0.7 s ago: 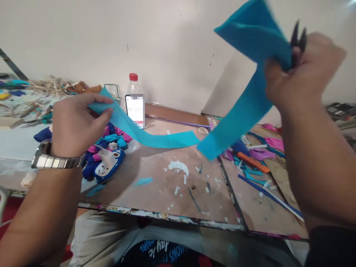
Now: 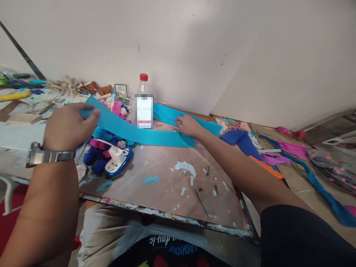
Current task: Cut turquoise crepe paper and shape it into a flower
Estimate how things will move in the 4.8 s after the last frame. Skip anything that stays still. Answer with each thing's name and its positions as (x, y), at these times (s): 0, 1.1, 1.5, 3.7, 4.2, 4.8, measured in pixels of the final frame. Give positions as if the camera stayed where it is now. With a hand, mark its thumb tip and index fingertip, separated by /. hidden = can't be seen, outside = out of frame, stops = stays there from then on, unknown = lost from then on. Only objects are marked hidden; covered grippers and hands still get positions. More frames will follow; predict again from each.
turquoise crepe paper strip: (136, 134) (139, 135) (139, 135) (137, 140) (138, 140) (143, 145)
turquoise crepe paper strip: (181, 119) (190, 127) (188, 123) (186, 116) stops
small black thread snips: hidden (208, 150) (218, 153) stops
left hand: (101, 111)/(93, 108) (189, 164)/(179, 157) (188, 159)/(179, 154) (183, 183)/(177, 170) (185, 186)/(186, 169) (189, 167)/(185, 162)
right hand: (175, 123)/(175, 122) (212, 152)/(211, 146) (202, 127)/(202, 122) unknown

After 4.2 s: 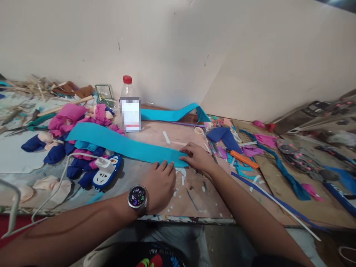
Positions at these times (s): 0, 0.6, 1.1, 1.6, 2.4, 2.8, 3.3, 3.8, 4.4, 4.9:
turquoise crepe paper strip: (127, 146) (133, 152) stops
left hand: (177, 187)/(177, 170) (179, 168)/(175, 163) (182, 175)/(178, 166) (184, 177)/(182, 163) (185, 182)/(186, 164) stops
right hand: (180, 158)/(180, 153) (180, 161)/(178, 151) (184, 156)/(184, 154) (183, 157)/(184, 156) (180, 158)/(180, 158) (188, 159)/(179, 158) (187, 160)/(177, 159) (189, 160)/(178, 159) (193, 164)/(178, 160) (194, 167)/(178, 158)

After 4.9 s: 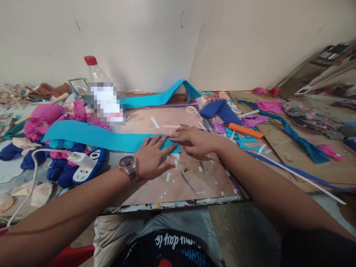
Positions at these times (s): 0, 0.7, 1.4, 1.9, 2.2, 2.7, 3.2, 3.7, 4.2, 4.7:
left hand: (176, 164)/(177, 145) (176, 166)/(169, 141) stops
right hand: (187, 147)/(168, 141) (188, 147)/(167, 135) (184, 148)/(166, 134) (184, 147)/(166, 135) (182, 144)/(168, 135) (183, 140)/(170, 132) (180, 142)/(165, 134) (182, 141)/(167, 131) (177, 139)/(171, 133) (176, 139)/(170, 138)

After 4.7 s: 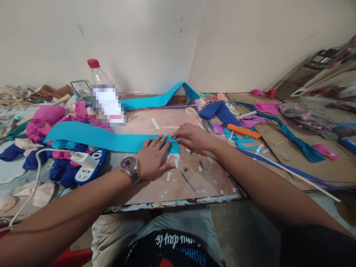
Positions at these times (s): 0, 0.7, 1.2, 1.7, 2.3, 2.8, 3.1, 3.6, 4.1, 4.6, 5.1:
left hand: (177, 165)/(171, 142) (177, 165)/(172, 141) (176, 163)/(173, 141) (174, 162)/(173, 142) (174, 158)/(168, 143) stops
right hand: (176, 140)/(170, 138) (180, 139)/(173, 143) (180, 140)/(172, 144) (180, 140)/(172, 145) (181, 141)/(173, 145) (179, 139)/(172, 142) (177, 140)/(171, 139) (173, 141)/(169, 140) (173, 141)/(168, 141) stops

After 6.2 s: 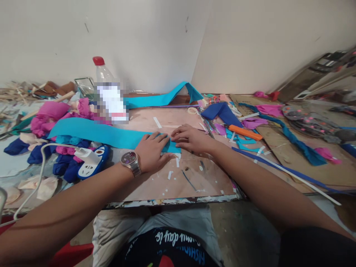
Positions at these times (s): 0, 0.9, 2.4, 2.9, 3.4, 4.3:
right hand: (176, 145)/(171, 143) (180, 145)/(181, 149) (181, 144)/(171, 145) (180, 145)/(171, 145) (179, 144)/(170, 144) (184, 141)/(179, 146)

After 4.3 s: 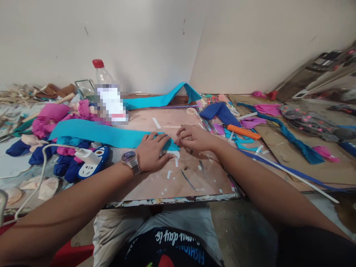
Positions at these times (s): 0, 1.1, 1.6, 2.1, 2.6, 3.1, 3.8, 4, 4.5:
left hand: (174, 155)/(171, 139) (172, 155)/(171, 137) (173, 155)/(170, 137) (169, 144)/(170, 132) (166, 138)/(165, 140) (167, 136)/(166, 137) (171, 140)/(172, 138) (170, 139)/(170, 137) (168, 136)/(166, 134)
right hand: (183, 141)/(178, 146) (182, 143)/(173, 145) (179, 144)/(175, 147) (180, 144)/(175, 145) (181, 142)/(176, 143) (178, 140)/(173, 139) (176, 135)/(173, 132) (173, 141)/(171, 138) (172, 139)/(171, 137)

